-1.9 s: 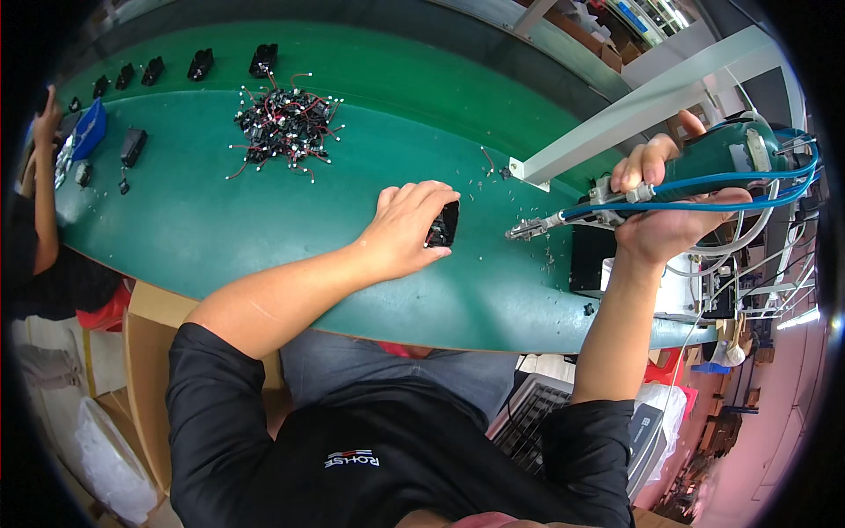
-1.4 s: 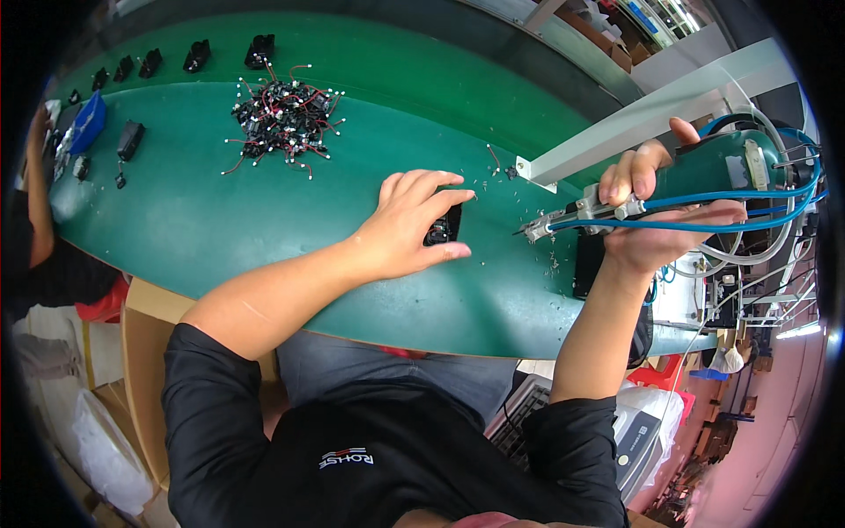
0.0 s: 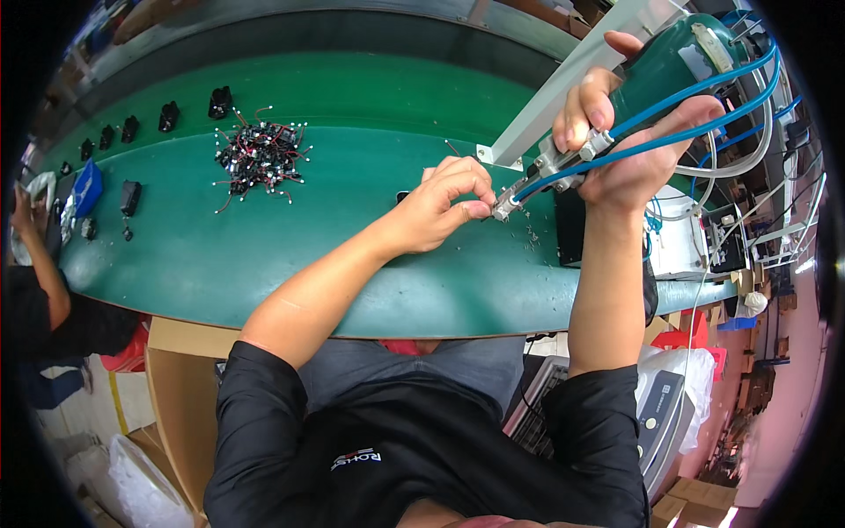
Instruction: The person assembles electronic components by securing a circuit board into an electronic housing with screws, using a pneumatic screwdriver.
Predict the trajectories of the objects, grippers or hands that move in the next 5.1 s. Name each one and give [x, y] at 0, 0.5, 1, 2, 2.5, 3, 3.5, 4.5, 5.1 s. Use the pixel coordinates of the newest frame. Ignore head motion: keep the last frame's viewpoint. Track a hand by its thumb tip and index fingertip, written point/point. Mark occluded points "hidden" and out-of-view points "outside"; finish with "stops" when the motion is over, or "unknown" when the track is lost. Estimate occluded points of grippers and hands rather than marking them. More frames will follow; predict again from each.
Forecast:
green pneumatic screwdriver: [631, 103] [636, 101] [638, 100] [600, 74] [500, 0] outside outside [514, 9] [642, 96]
left hand: [478, 212]/[483, 204] [482, 228]/[479, 215] [480, 223]/[476, 212] [480, 230]/[474, 195] [460, 194]/[448, 127] [475, 201]/[472, 140] [470, 203]/[472, 154] [460, 191]/[476, 138] [407, 158]/[406, 149]
right hand: [726, 127]/[602, 28] [728, 123]/[607, 30] [729, 125]/[611, 31] [588, 146]/[666, 103] [472, 219]/[466, 206] [479, 216]/[490, 208] [485, 217]/[495, 212] [474, 221]/[475, 216] [601, 81]/[627, 81]

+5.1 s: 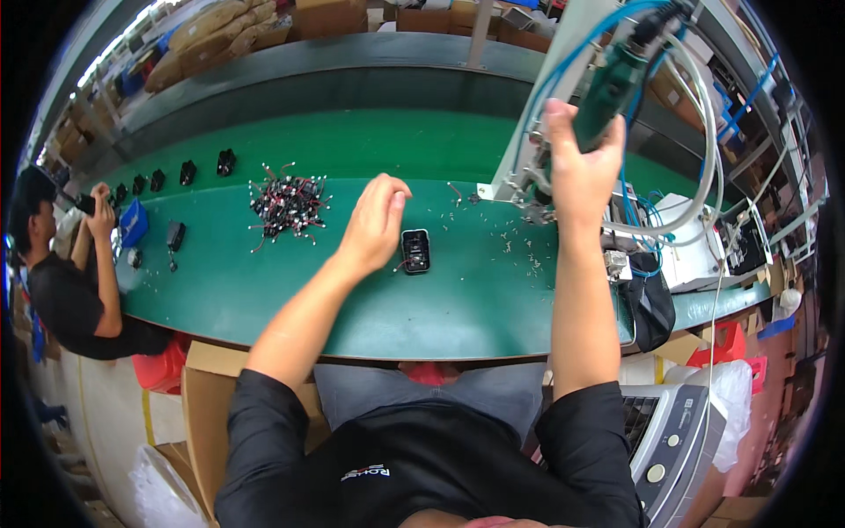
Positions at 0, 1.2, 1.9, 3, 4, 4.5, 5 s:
green pneumatic screwdriver: [597, 108] [565, 160] [586, 164] [520, 173] [521, 175] [518, 175] [548, 154]
black plastic housing: [416, 251] [449, 267] [451, 257] [445, 282] [445, 282] [445, 281] [432, 269]
left hand: [409, 202]/[408, 194] [448, 294]/[454, 266] [448, 303]/[449, 220] [450, 311]/[446, 259] unknown
right hand: [552, 105]/[584, 98] [637, 135]/[554, 104] [654, 173]/[563, 117] [585, 180]/[493, 136] [583, 188]/[489, 143] [576, 191]/[489, 143] [624, 136]/[528, 94]

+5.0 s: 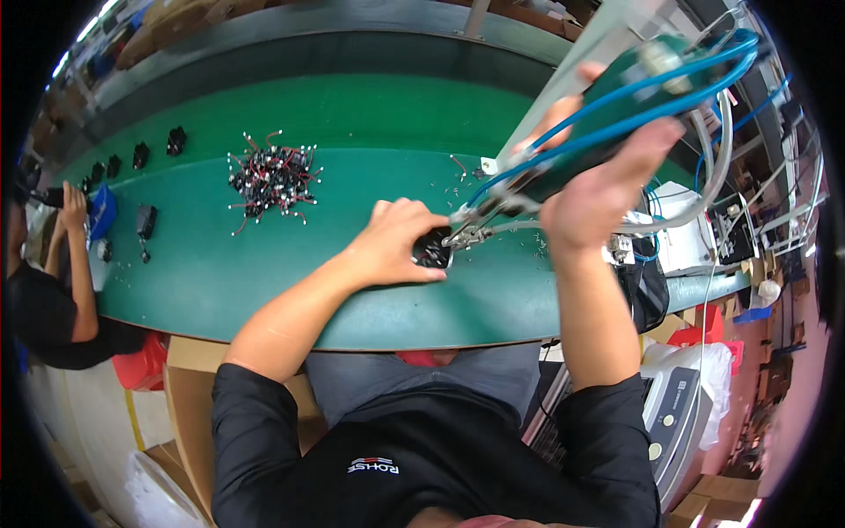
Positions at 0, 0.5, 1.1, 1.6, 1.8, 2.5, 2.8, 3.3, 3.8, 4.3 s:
green pneumatic screwdriver: [594, 139] [627, 114] stops
black plastic housing: [433, 247] [367, 132] [338, 131] stops
black plastic housing: hidden hidden hidden hidden hidden hidden hidden [226, 428] [295, 365] [383, 318]
small circuit board with wires: hidden hidden hidden hidden hidden hidden hidden [321, 169] [366, 229] [440, 275]
left hand: [437, 271]/[442, 218] [379, 150]/[359, 106] [280, 411]/[263, 395] [287, 442]/[278, 439] [304, 439]/[304, 436] [284, 467]/[266, 470] [285, 471]/[270, 468] [228, 438]/[211, 428] [286, 384]/[269, 340] [391, 335]/[366, 284]
right hand: [684, 138]/[575, 71] [575, 224]/[622, 160] [373, 232]/[392, 178] [450, 251]/[472, 213] [397, 314]/[379, 278] [377, 340]/[352, 287] [367, 339]/[346, 290] [306, 178]/[317, 164] [364, 238]/[359, 224] [449, 280]/[441, 269]

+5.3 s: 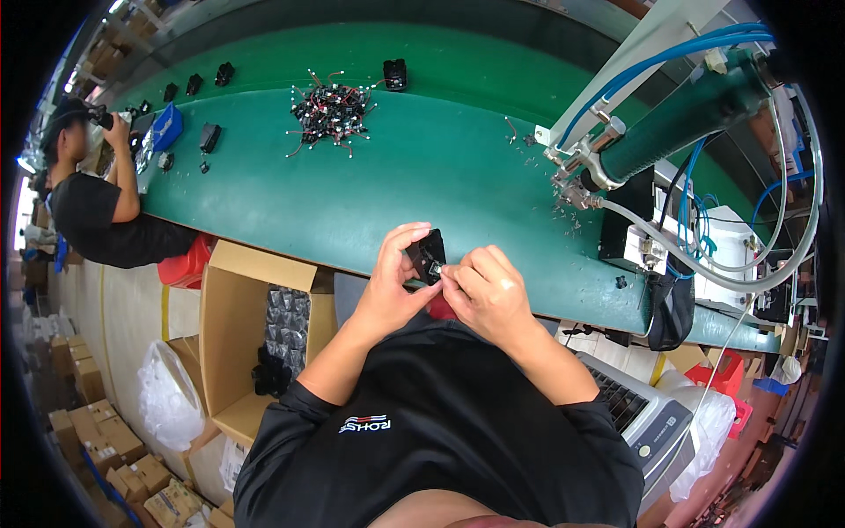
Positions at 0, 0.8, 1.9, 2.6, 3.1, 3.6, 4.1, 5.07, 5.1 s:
green pneumatic screwdriver: [667, 125] [667, 125] [667, 125] [634, 130] [597, 167] [625, 153] [643, 151] [592, 172] [592, 172]
black plastic housing: [426, 256] [423, 256] [442, 236] [465, 229] stops
small circuit board with wires: [436, 268] [435, 267] [444, 242] [467, 235] [469, 236] [471, 237] [473, 237] hidden hidden
left hand: [440, 284]/[426, 229] [439, 281]/[418, 234] [450, 260]/[444, 211] [471, 262]/[461, 238] [473, 261]/[467, 232] [476, 260]/[469, 238] [476, 262]/[470, 240] [476, 259]/[475, 228] [476, 259]/[475, 229]
right hand: [452, 278]/[451, 272] [448, 277]/[453, 273] [483, 261]/[492, 238] [688, 141]/[616, 77] [634, 235]/[542, 134] [711, 209]/[598, 100] [762, 203]/[652, 70] [641, 229]/[552, 129] [644, 230]/[553, 129]

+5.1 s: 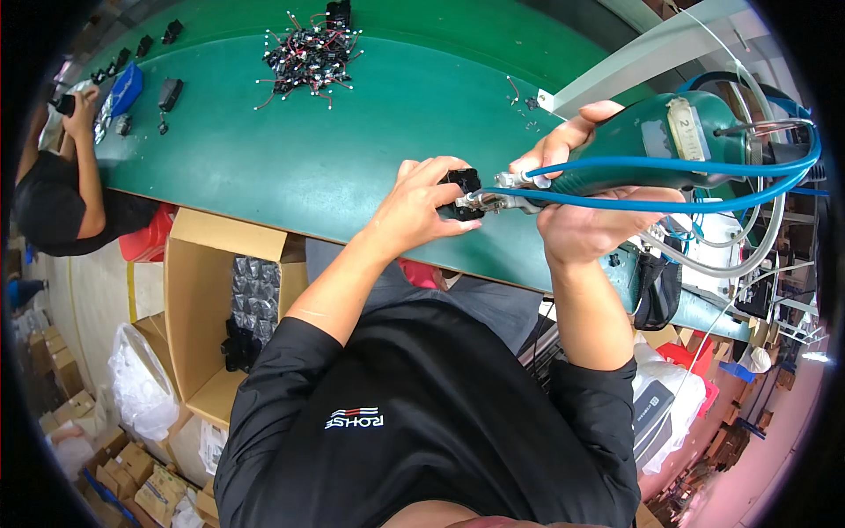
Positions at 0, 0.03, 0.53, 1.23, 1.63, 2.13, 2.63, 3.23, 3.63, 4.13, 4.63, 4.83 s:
green pneumatic screwdriver: [627, 152] [627, 151] [630, 154] [637, 150] [633, 158] [695, 138] [601, 135] [742, 139] [700, 190] [707, 85] stops
black plastic housing: [461, 194] [461, 193] [460, 192] [461, 191] [462, 190] [463, 194] [459, 201] [444, 152] [423, 81] [400, 15] stops
left hand: [466, 226]/[467, 193] [467, 226]/[467, 193] [467, 225]/[465, 192] [466, 224]/[465, 191] [468, 223]/[467, 190] [467, 223]/[468, 160] [464, 226]/[470, 169] [437, 158]/[450, 136] [440, 29]/[448, 2] [336, 244]/[349, 220] [288, 327]/[287, 328] [287, 337]/[281, 333]
right hand: [680, 225]/[580, 96] [682, 226]/[581, 96] [685, 227]/[588, 92] [692, 238]/[597, 89] [691, 228]/[588, 104] [787, 235]/[656, 44] [645, 202]/[541, 85] [815, 214]/[729, 58] [684, 184]/[698, 140] [387, 135]/[384, 121] [400, 72]/[389, 61] [459, 105]/[448, 93]

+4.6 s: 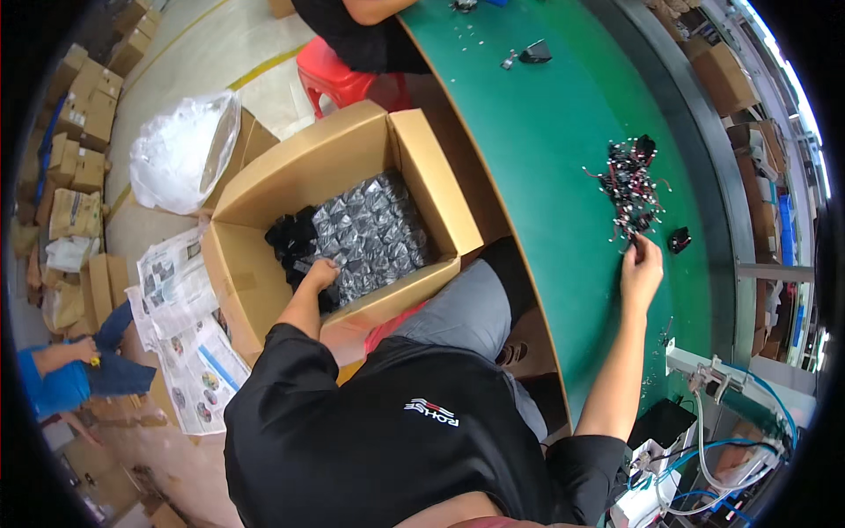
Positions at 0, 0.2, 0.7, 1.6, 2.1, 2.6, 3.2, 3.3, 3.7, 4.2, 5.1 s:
green pneumatic screwdriver: [753, 412] [753, 412] [753, 412] [753, 412] [753, 412] [753, 412] [753, 412] [753, 412] [753, 412] [726, 446] [705, 428]
black plastic housing: hidden hidden hidden [425, 242] [587, 347] [582, 361] [586, 362] [588, 361] [595, 355] stops
small circuit board with wires: hidden hidden hidden [615, 339] [600, 380] [585, 376] [588, 370] [585, 367] [590, 359] [586, 355] hidden
small circuit board with wires: hidden [639, 279] [642, 303] stops
left hand: [343, 266]/[339, 264] [331, 270]/[328, 260] [305, 249]/[299, 236] [428, 260]/[436, 223] [576, 359]/[602, 328] [561, 384]/[605, 354] [568, 372]/[611, 355] [571, 365]/[614, 355] [574, 369]/[611, 349] [571, 369]/[588, 355] [575, 373]/[593, 360]
right hand: [638, 251]/[641, 239] [636, 302]/[638, 288] [610, 346]/[620, 341] [607, 343]/[611, 345] [598, 387]/[602, 385] [579, 385]/[587, 385] [584, 377]/[591, 376] [582, 374]/[590, 372] [603, 408]/[621, 397] [726, 456]/[732, 416] [678, 455]/[693, 382]

